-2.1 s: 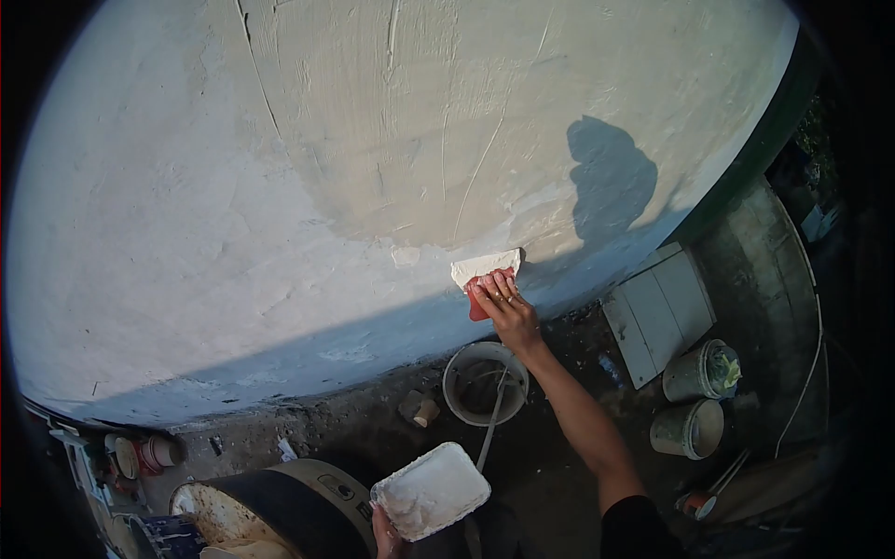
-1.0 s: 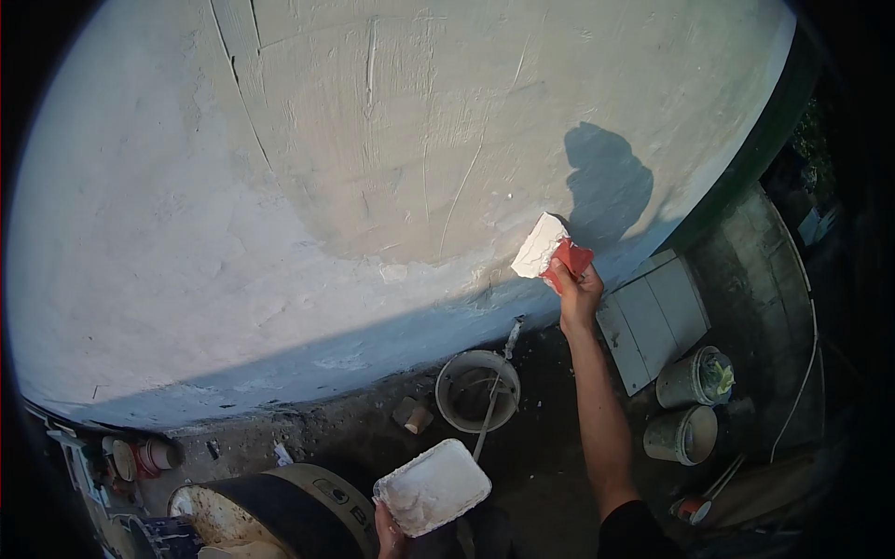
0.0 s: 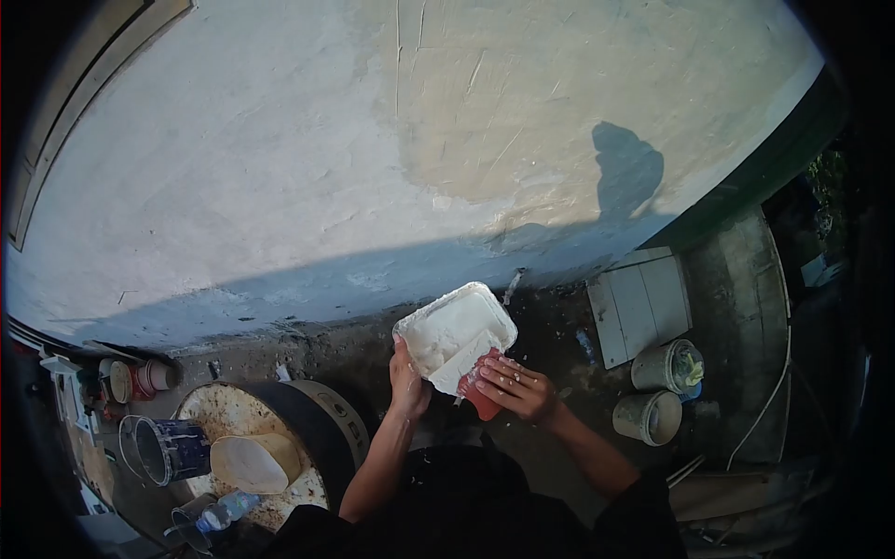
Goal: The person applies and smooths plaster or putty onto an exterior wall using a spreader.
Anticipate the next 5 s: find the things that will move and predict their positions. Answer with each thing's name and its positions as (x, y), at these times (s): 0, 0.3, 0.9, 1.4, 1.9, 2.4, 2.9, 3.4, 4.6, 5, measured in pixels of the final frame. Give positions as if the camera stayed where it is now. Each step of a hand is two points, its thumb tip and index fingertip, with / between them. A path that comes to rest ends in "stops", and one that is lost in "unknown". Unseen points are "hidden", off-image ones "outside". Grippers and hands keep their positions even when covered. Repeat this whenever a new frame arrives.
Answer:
red plastic putty spreader: (473, 375) (482, 379) (513, 377) (547, 314) (515, 353) (540, 350) (538, 319) (494, 306) (484, 306) (503, 303)
white rectangular putty tray: (454, 333) (460, 329) (439, 314) (455, 328) (461, 327) (455, 319) (457, 323) (480, 341) (466, 334) (465, 329)
left hand: (396, 335)/(429, 325) (401, 331)/(434, 323) (375, 322)/(409, 312) (398, 331)/(427, 323) (405, 330)/(436, 324) (401, 325)/(427, 318) (409, 335)/(422, 322) (426, 334)/(447, 327) stops
right hand: (494, 393)/(481, 381) (507, 398)/(494, 388) (533, 386)/(526, 379) (551, 335)/(552, 323) (522, 380)/(511, 365) (549, 370)/(542, 354) (548, 315)/(556, 305) (499, 313)/(503, 299) (496, 306)/(502, 299) (512, 308)/(521, 308)

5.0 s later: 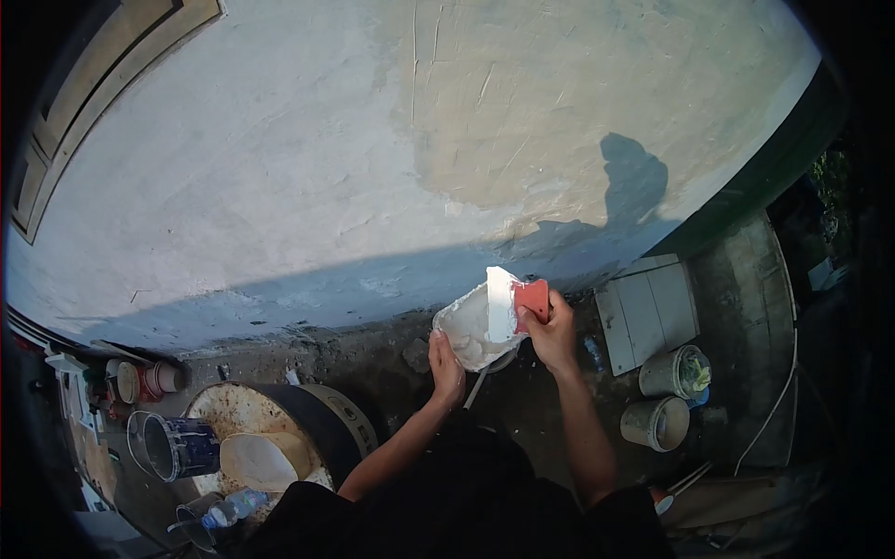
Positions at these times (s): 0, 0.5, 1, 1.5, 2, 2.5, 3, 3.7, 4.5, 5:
red plastic putty spreader: (513, 302) (524, 310) (495, 316) (483, 320) (479, 332) (492, 318) (493, 318) (484, 330) (484, 322) (508, 320)
right hand: (522, 307)/(531, 307) (536, 313)/(544, 314) (502, 320)/(499, 305) (494, 321)/(483, 309) (484, 332)/(480, 325) (506, 323)/(508, 316) (499, 319)/(502, 307) (490, 324)/(487, 316) (492, 317)/(487, 309) (520, 318)/(516, 309)

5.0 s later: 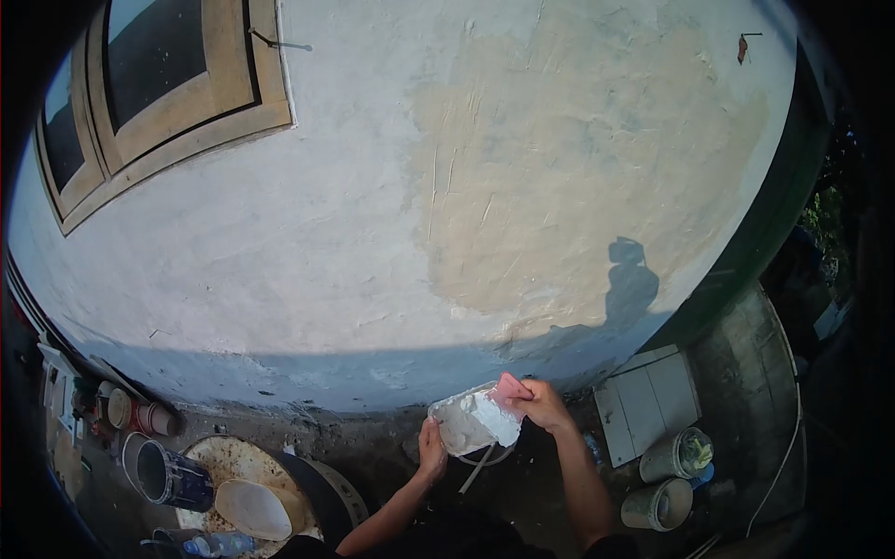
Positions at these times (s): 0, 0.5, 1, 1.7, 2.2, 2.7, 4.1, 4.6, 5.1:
red plastic putty spreader: (499, 405) (524, 443) (539, 447) (542, 421) (564, 408) (615, 407) (625, 454) (631, 457) (629, 463)
white rectangular putty tray: (471, 419) (483, 452) (499, 458) (516, 427) (535, 416) (592, 419) (596, 463) (608, 466) (606, 467)
left hand: (430, 418)/(445, 417) (442, 451)/(459, 446) (457, 452)/(477, 449) (480, 410)/(498, 414) (502, 398)/(518, 403) (566, 410)/(576, 407) (569, 467)/(578, 461) (582, 469)/(588, 461) (579, 472)/(586, 464)
right hand: (510, 403)/(506, 396) (532, 439)/(529, 432) (545, 445)/(543, 437) (552, 421)/(556, 418) (569, 408)/(572, 404) (619, 406)/(618, 398) (631, 449)/(632, 447) (637, 452)/(638, 449) (637, 458)/(635, 452)

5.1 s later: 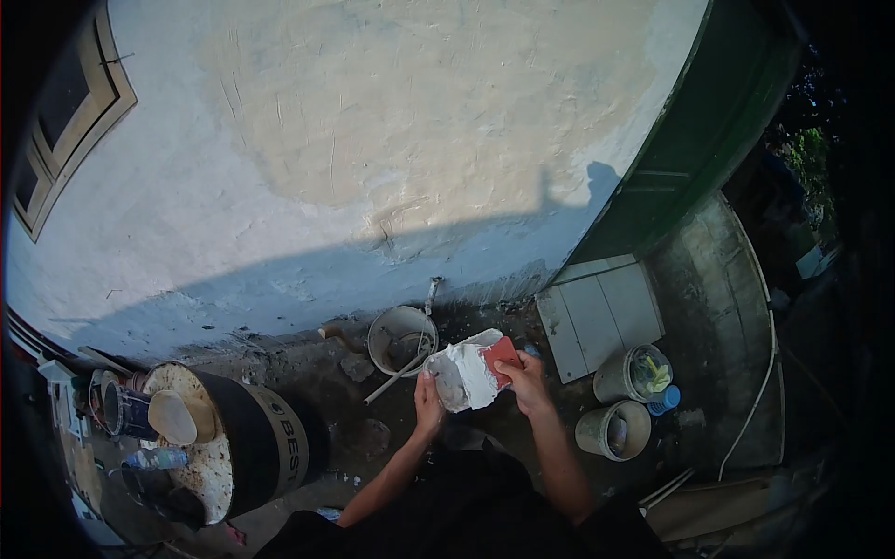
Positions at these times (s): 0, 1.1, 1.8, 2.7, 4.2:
red plastic putty spreader: (487, 369) (521, 220) (516, 241) (502, 250) (490, 246)
white rectangular putty tray: (466, 372) (490, 342) (474, 341) (463, 359) (468, 357)
left hand: (426, 373)/(441, 365) (456, 350)/(465, 346) (441, 347)/(448, 345) (430, 366)/(436, 365) (435, 362)/(443, 359)
right hand: (496, 363)/(497, 356) (524, 232)/(521, 219) (520, 252)/(516, 241) (503, 261)/(504, 250) (491, 256)/(494, 247)

